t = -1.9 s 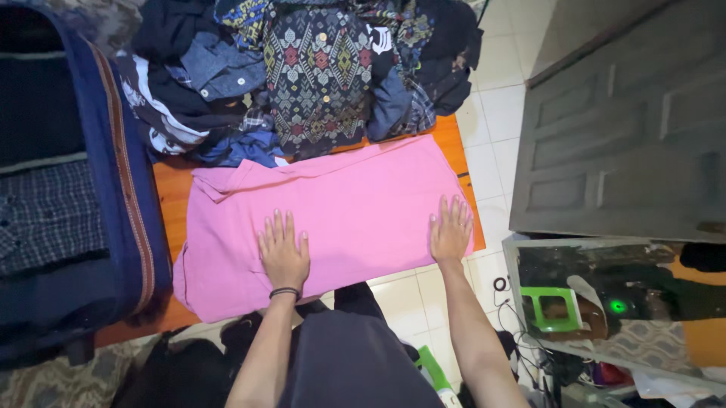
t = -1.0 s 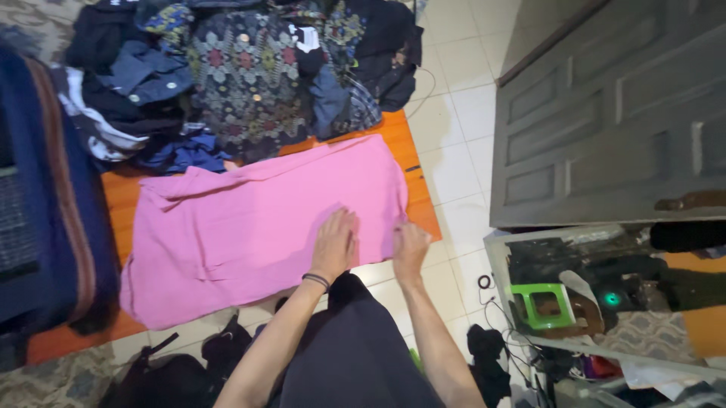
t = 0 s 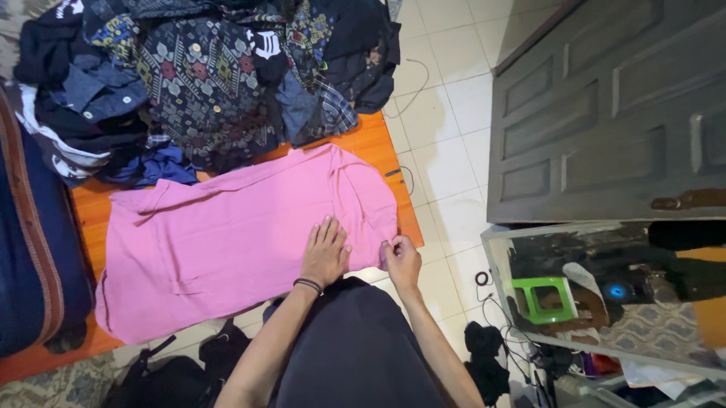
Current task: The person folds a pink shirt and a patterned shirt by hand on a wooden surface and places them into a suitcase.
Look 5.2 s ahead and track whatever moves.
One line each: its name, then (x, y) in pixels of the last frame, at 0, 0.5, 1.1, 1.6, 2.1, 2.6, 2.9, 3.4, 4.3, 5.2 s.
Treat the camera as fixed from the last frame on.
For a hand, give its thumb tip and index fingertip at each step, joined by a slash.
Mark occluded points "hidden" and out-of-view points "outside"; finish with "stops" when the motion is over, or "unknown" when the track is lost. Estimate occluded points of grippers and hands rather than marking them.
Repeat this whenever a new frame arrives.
left hand: (348, 247)/(343, 230) (348, 245)/(344, 227) (351, 243)/(345, 224) (360, 245)/(361, 223) (359, 239)/(369, 219) (331, 225)/(330, 205) (324, 227)/(319, 203) (296, 221)/(285, 200) (227, 223)/(209, 204) (202, 254)/(187, 231)
right hand: (386, 244)/(392, 248) (399, 230)/(402, 224) (396, 222)/(401, 222) (361, 242)/(366, 218) (410, 212)/(412, 204) (337, 224)/(334, 206) (369, 203)/(373, 177) (301, 216)/(297, 189) (285, 214)/(284, 185) (211, 252)/(209, 226)

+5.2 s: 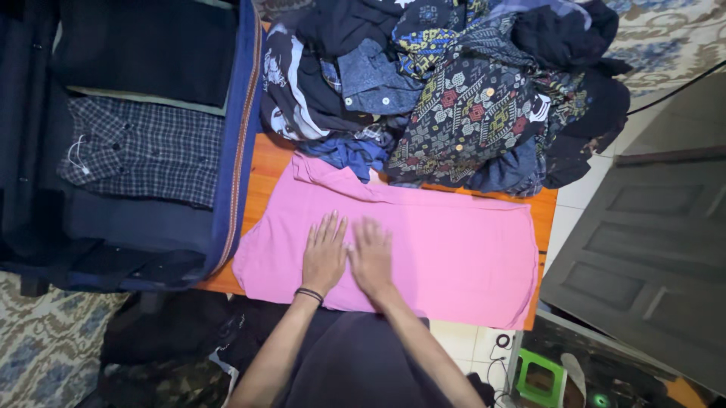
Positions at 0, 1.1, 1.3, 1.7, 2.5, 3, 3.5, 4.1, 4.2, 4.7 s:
left hand: (347, 246)/(343, 218) (340, 251)/(333, 221) (340, 256)/(333, 226) (337, 271)/(327, 242) (371, 236)/(375, 210) (371, 235)/(370, 208) (341, 235)/(340, 207) (320, 193)/(294, 161) (323, 183)/(296, 148) (306, 191)/(306, 177)
right hand: (353, 246)/(361, 220) (433, 248)/(455, 229) (432, 255)/(454, 235) (428, 266)/(449, 246) (375, 240)/(381, 215) (505, 234)/(528, 219) (399, 239)/(411, 213) (459, 223)/(471, 200) (472, 215)/(477, 195) (490, 220)/(493, 218)

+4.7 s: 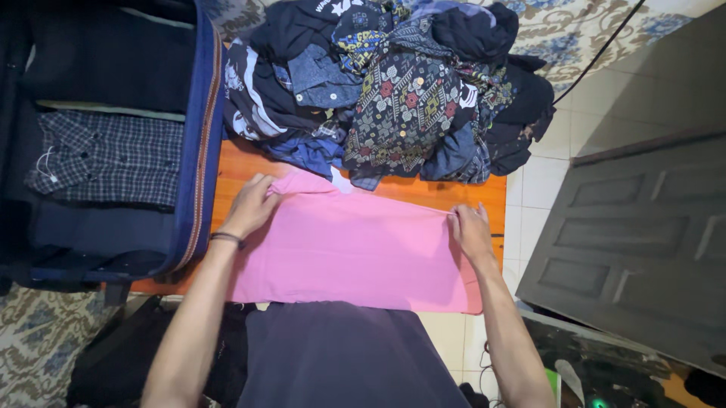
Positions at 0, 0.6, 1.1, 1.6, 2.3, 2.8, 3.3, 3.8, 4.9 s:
pink shirt: (357, 247) (353, 280) (353, 278) (358, 267) (362, 237) (364, 238) (362, 247) (362, 251) (361, 245)
left hand: (276, 193)/(276, 181) (259, 298)/(263, 282) (269, 247)/(266, 239) (274, 224)/(271, 222) (280, 170)/(276, 165) (291, 220)/(292, 194) (275, 257)/(276, 241) (268, 268)/(273, 253) (292, 204)/(283, 180)
right hand: (452, 216)/(454, 215) (436, 298)/(438, 293) (443, 259)/(446, 253) (452, 237)/(452, 238) (455, 189)/(458, 190) (451, 229)/(449, 219) (459, 251)/(456, 244) (457, 264)/(454, 258) (340, 237)/(346, 211)

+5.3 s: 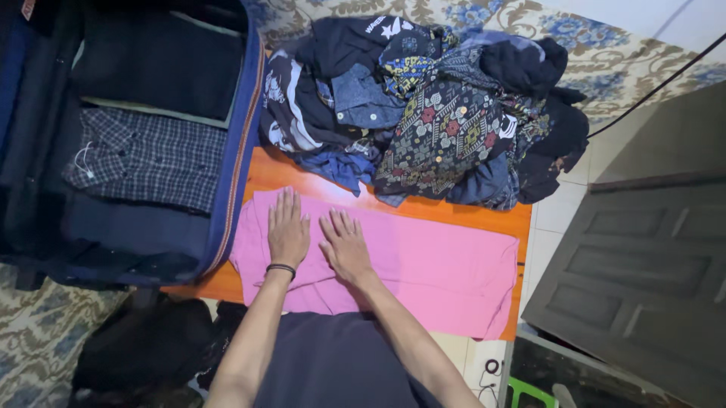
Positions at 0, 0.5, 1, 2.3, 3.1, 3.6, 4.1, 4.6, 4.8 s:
left hand: (307, 220)/(294, 194) (304, 220)/(293, 193) (303, 221)/(289, 195) (393, 251)/(392, 223) (284, 216)/(269, 190) (362, 241)/(357, 213) (364, 244)/(360, 216) (289, 283)/(285, 262) (293, 301)/(286, 272)
right hand: (324, 246)/(326, 219) (402, 246)/(417, 224) (488, 250)/(512, 238) (406, 247)/(421, 225) (474, 251)/(496, 235) (374, 247)/(387, 224) (479, 255)/(502, 243) (349, 277)/(350, 255) (325, 286)/(326, 263)

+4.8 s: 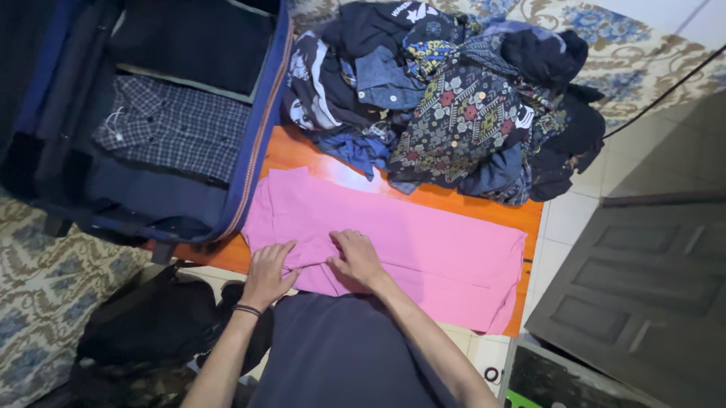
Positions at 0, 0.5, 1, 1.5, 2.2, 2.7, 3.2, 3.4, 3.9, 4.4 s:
left hand: (298, 270)/(294, 241) (293, 285)/(296, 271) (289, 256)/(289, 245) (302, 191)/(292, 186) (320, 210)/(321, 188) (309, 214)/(304, 188) (311, 246)/(300, 223) (313, 266)/(299, 242) (292, 269)/(274, 244) (296, 271)/(276, 247)
right hand: (330, 260)/(333, 238) (343, 285)/(340, 276) (341, 255)/(347, 251) (355, 208)/(363, 215) (335, 216)/(341, 194) (336, 224)/(348, 198) (333, 267)/(335, 241) (333, 283)/(334, 256) (398, 292)/(408, 271) (500, 314)/(521, 303)

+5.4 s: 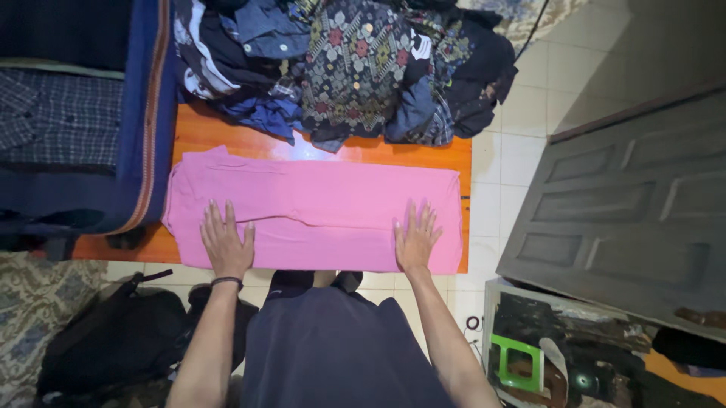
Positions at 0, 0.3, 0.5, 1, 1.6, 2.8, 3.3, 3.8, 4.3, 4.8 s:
left hand: (252, 227)/(229, 202) (249, 221)/(229, 197) (248, 215)/(230, 191) (251, 187)/(234, 162) (253, 205)/(225, 184) (316, 228)/(306, 201) (382, 257)/(389, 230) (365, 259)/(365, 231) (242, 231)/(215, 212) (234, 267)/(229, 250)
right hand: (397, 225)/(414, 203) (390, 222)/(408, 199) (391, 215)/(408, 194) (394, 191)/(412, 170) (372, 197)/(394, 176) (448, 241)/(471, 228) (428, 234)/(446, 213) (374, 233)/(385, 210) (361, 237)/(369, 211) (377, 262)/(381, 250)

